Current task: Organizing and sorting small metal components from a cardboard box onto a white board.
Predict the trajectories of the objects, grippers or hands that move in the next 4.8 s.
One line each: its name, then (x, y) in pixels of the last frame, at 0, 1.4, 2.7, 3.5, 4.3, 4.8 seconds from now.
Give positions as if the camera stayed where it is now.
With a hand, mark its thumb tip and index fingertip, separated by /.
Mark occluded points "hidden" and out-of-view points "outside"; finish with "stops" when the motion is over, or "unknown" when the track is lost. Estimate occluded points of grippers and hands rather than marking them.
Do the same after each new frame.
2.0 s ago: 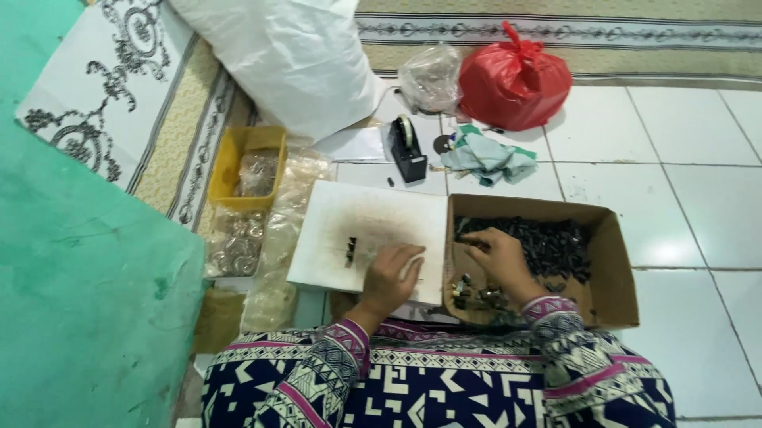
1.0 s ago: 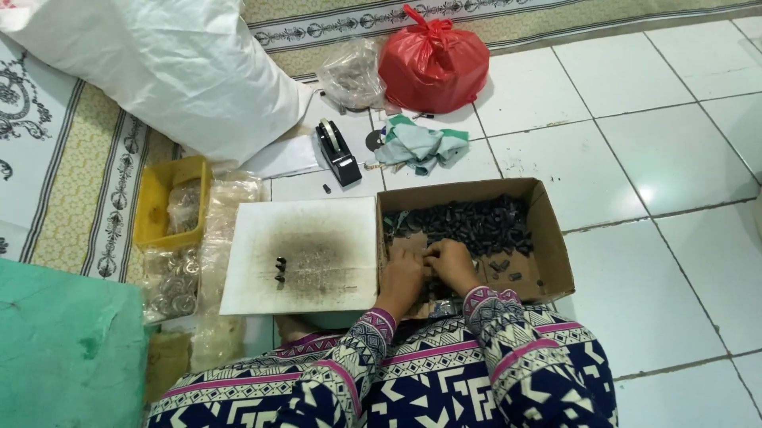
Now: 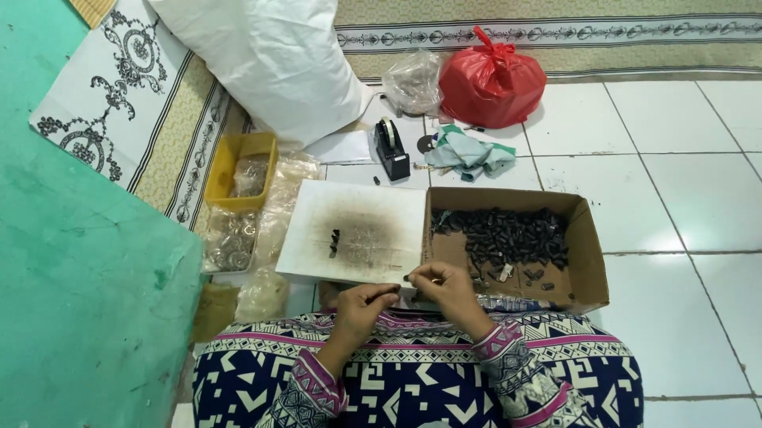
small black metal component: (406, 278) (354, 241) (341, 227) stops
left hand: (397, 299)/(397, 287) (332, 240)/(334, 226) (367, 241)/(367, 233) (477, 282)/(470, 279) (464, 267)/(472, 252) (467, 267)/(473, 252)
right hand: (412, 280)/(410, 279) (355, 242)/(359, 236) (424, 237)/(420, 226) (498, 269)/(500, 275) (491, 267)/(488, 269) (479, 268)/(478, 262)

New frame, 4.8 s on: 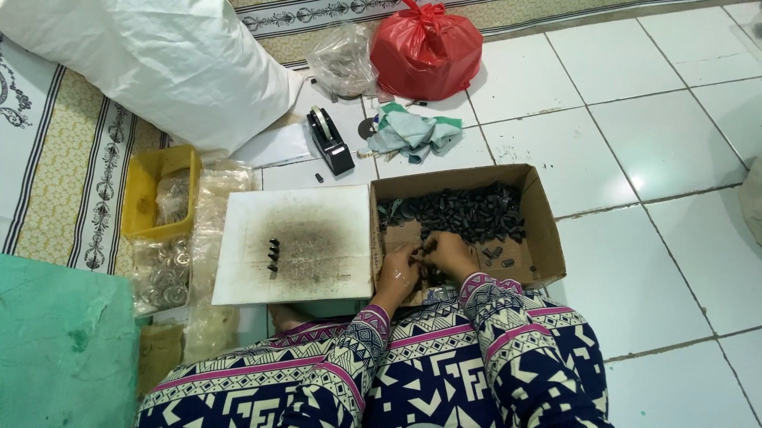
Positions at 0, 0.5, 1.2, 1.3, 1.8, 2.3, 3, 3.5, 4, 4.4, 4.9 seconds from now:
small black metal component: (421, 250) (411, 244) (390, 256) (379, 263) (359, 277) (361, 290) (341, 274) (284, 246) (269, 228) (270, 230) (275, 231)
left hand: (414, 262)/(418, 244) (416, 248)/(407, 243) (389, 265)/(384, 253) (379, 272)/(375, 260) (357, 287)/(356, 278) (358, 297)/(357, 287) (334, 285)/(335, 271) (274, 256)/(276, 243) (249, 232)/(253, 220) (260, 235)/(268, 224) (258, 230)/(256, 216)
right hand: (430, 257)/(429, 251) (417, 246)/(418, 244) (408, 256)/(413, 254) (397, 257)/(401, 251) (365, 276)/(365, 269) (364, 289)/(362, 286) (342, 273)/(346, 272) (287, 254)/(293, 245) (277, 229)/(276, 222) (276, 231)/(276, 225) (303, 225)/(300, 217)

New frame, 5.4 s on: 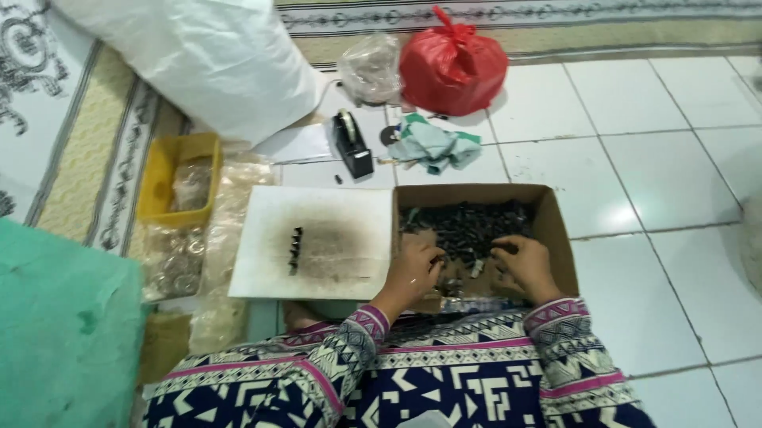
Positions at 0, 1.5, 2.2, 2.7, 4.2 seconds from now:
small black metal component: hidden (410, 282) (373, 303) (372, 308) (301, 263)
left hand: (437, 264)/(441, 254) (402, 287)/(404, 283) (370, 311)/(371, 301) (371, 315)/(374, 305) (289, 265)/(294, 246)
right hand: (495, 256)/(494, 246) (417, 276)/(418, 273) (378, 300)/(377, 299) (378, 309)/(376, 306) (308, 267)/(309, 260)

